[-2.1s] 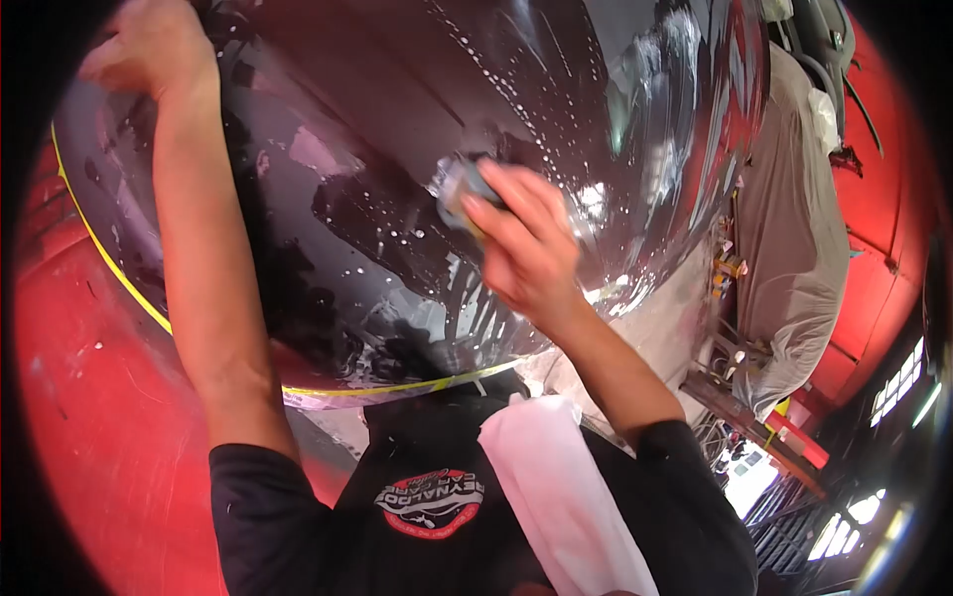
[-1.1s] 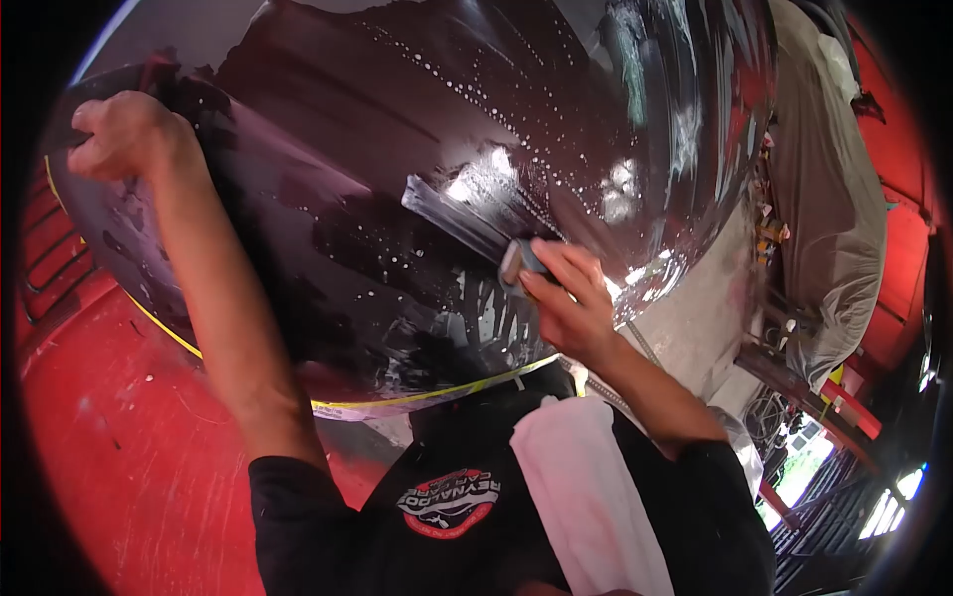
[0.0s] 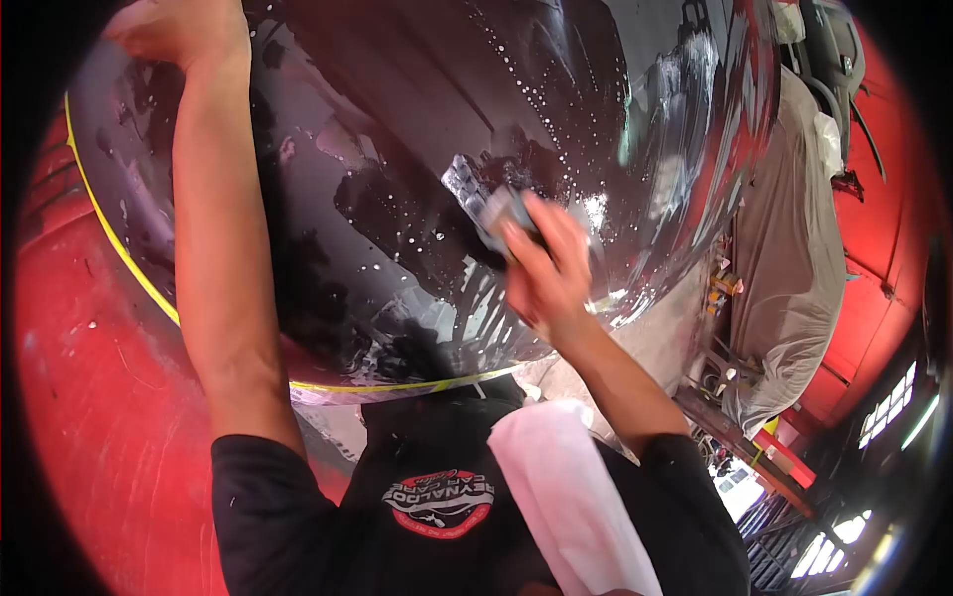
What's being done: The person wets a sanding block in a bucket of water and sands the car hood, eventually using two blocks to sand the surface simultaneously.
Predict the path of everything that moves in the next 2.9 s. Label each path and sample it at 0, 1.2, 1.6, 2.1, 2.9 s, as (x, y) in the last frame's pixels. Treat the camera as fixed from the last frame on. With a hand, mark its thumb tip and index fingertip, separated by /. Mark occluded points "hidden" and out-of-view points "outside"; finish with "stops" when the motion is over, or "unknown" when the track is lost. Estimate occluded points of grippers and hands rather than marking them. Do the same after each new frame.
small grey and yellow sanding block: (506, 216) (406, 92) (463, 141) (462, 135) (356, 43)
right hand: (526, 259)/(515, 235) (440, 136)/(414, 100) (477, 168)/(459, 143) (483, 161)/(458, 137) (428, 110)/(378, 65)

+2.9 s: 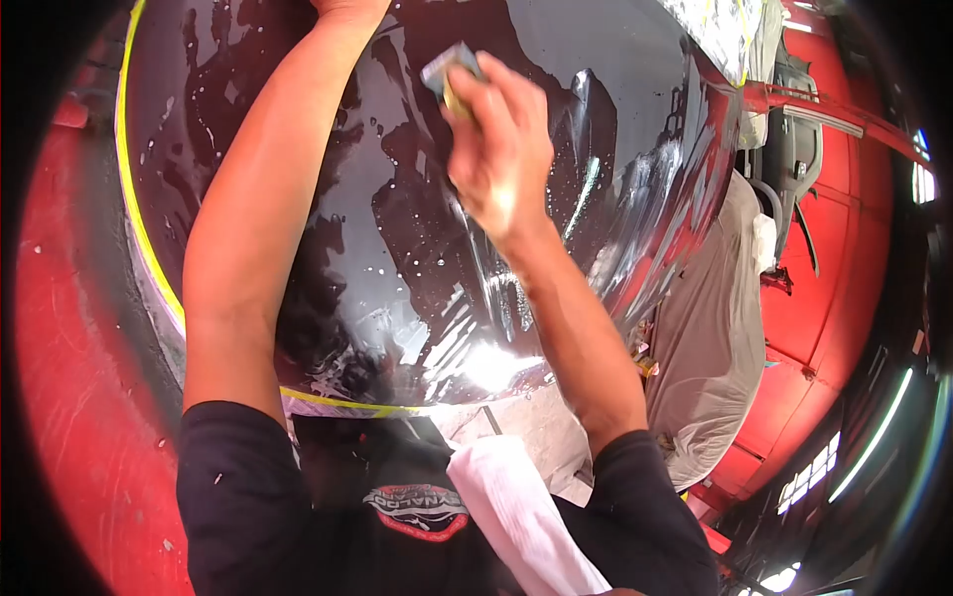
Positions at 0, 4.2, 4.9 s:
small grey and yellow sanding block: (453, 76) (494, 217) (475, 134)
right hand: (478, 152)/(468, 102) (503, 237)/(491, 222) (489, 171)/(480, 130)

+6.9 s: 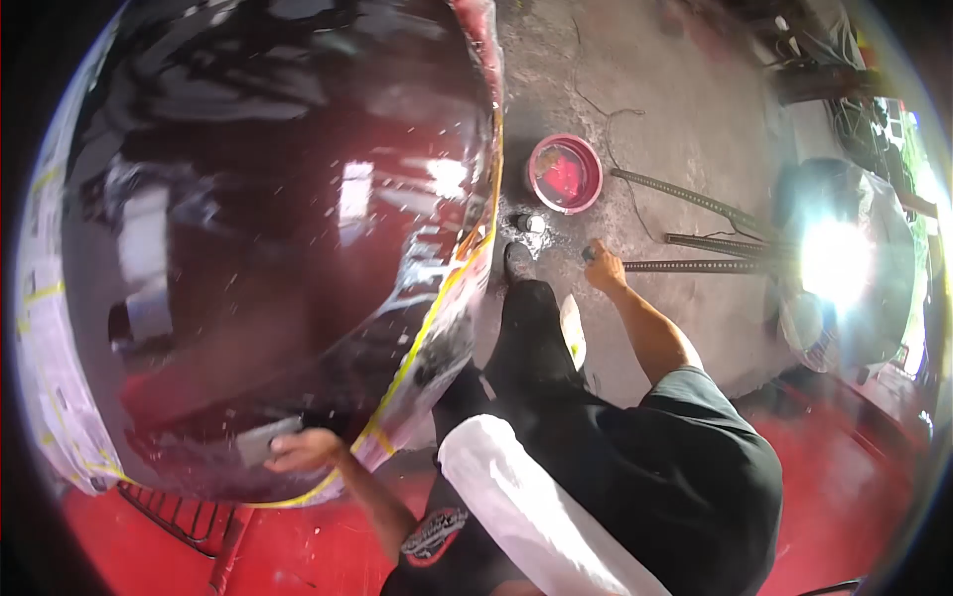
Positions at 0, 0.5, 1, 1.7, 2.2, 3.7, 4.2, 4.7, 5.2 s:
small grey and yellow sanding block: (590, 253) (566, 218) (548, 192) (536, 225) hidden (182, 402) (174, 404) (185, 403) (167, 410)
flat dark rectangular rubber block: (270, 443) hidden hidden (261, 428) (217, 501) hidden hidden hidden hidden

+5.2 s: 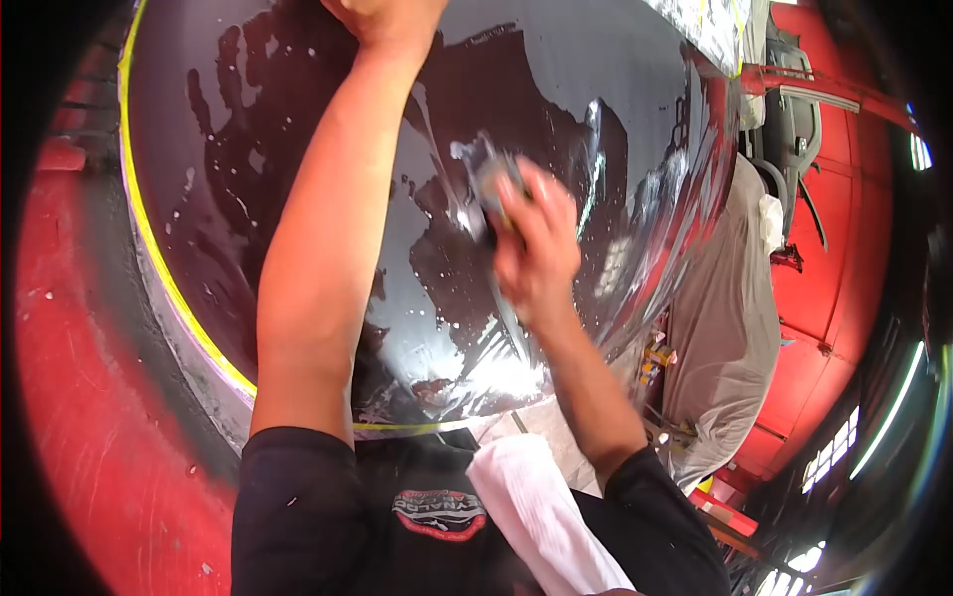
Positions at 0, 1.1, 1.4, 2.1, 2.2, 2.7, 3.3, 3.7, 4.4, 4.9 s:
small grey and yellow sanding block: (497, 185) (516, 253) (496, 174) (599, 132) (584, 209) (613, 195) (626, 176) (603, 216) (586, 205) (564, 215)
right hand: (507, 214)/(501, 183) (523, 278)/(516, 247) (514, 209)/(503, 166) (593, 155)/(607, 129) (580, 236)/(592, 210) (612, 214)/(619, 189) (618, 199)/(631, 178) (599, 223)/(614, 202) (583, 219)/(593, 202) (561, 236)/(567, 216)

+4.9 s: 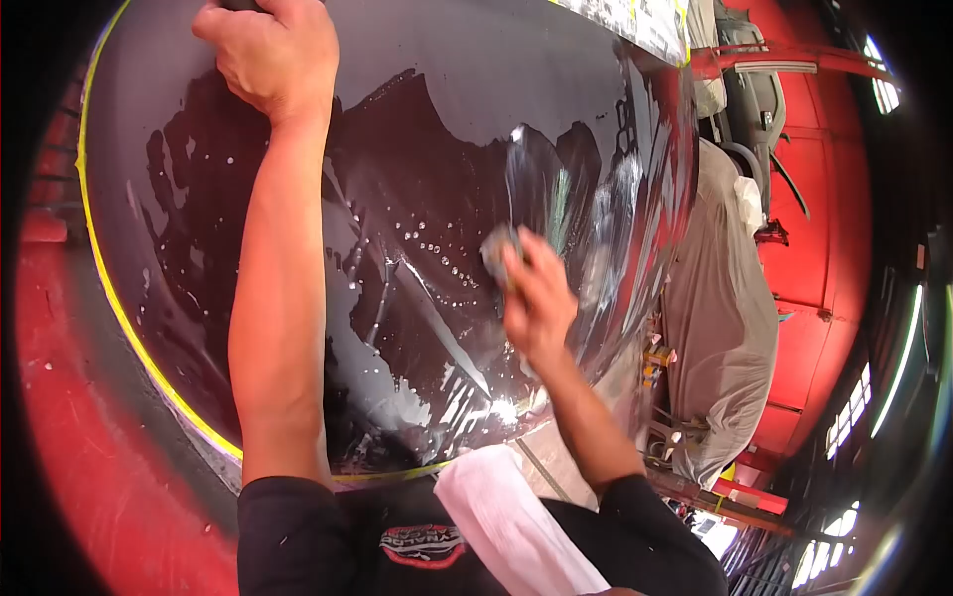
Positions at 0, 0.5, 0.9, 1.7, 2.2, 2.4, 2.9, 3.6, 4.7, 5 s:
small grey and yellow sanding block: (502, 253) (457, 169) (529, 228) (574, 182) (601, 204) (599, 219) (626, 178) (574, 270) (587, 234) (616, 113)
flat dark rectangular rubber block: (241, 4) hidden hidden hidden outside outside outside (473, 258) (666, 178) (666, 178)
left hand: outside/(217, 5) outside/(212, 11) outside outside outside/(213, 11) outside/(213, 11) outside (485, 281)/(433, 240) (579, 254)/(595, 236) (613, 124)/(620, 106)
right hand: (504, 274)/(502, 255) (470, 202)/(454, 159) (533, 262)/(533, 229) (572, 200)/(579, 176) (595, 221)/(604, 199) (596, 231)/(607, 209) (621, 188)/(630, 166) (560, 298)/(591, 267) (677, 183)/(677, 171) (679, 186)/(677, 173)

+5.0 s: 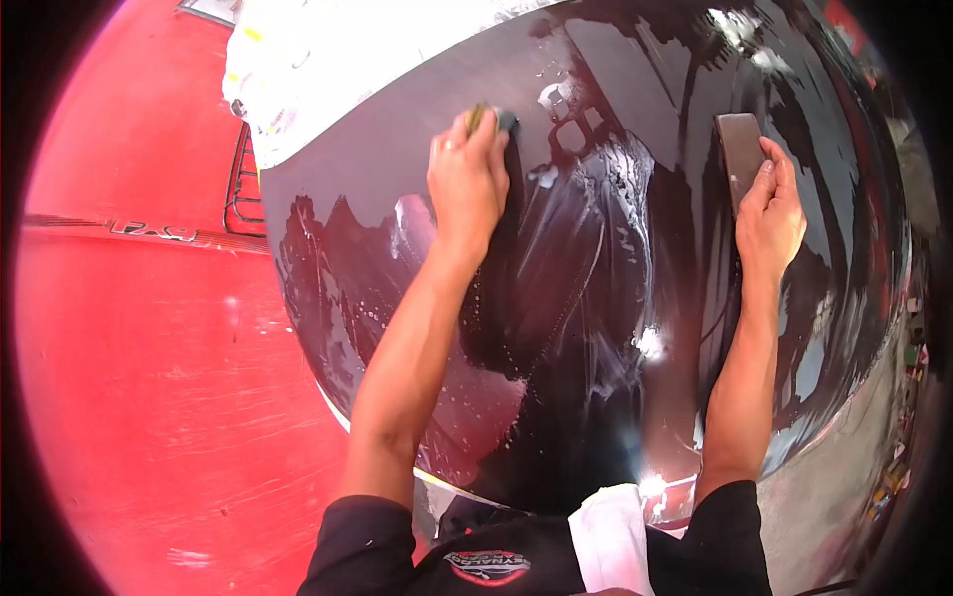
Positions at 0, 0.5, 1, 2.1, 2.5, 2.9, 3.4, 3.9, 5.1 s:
small grey and yellow sanding block: (490, 121) (516, 125) (487, 135) (527, 209) (500, 154) (546, 177) (504, 163) (498, 153) (498, 213)
left hand: (502, 134)/(493, 109) (526, 141)/(522, 117) (494, 152)/(493, 129) (531, 219)/(526, 192) (503, 170)/(499, 146) (545, 189)/(546, 176) (513, 181)/(509, 149) (500, 163)/(498, 140) (496, 234)/(498, 206)

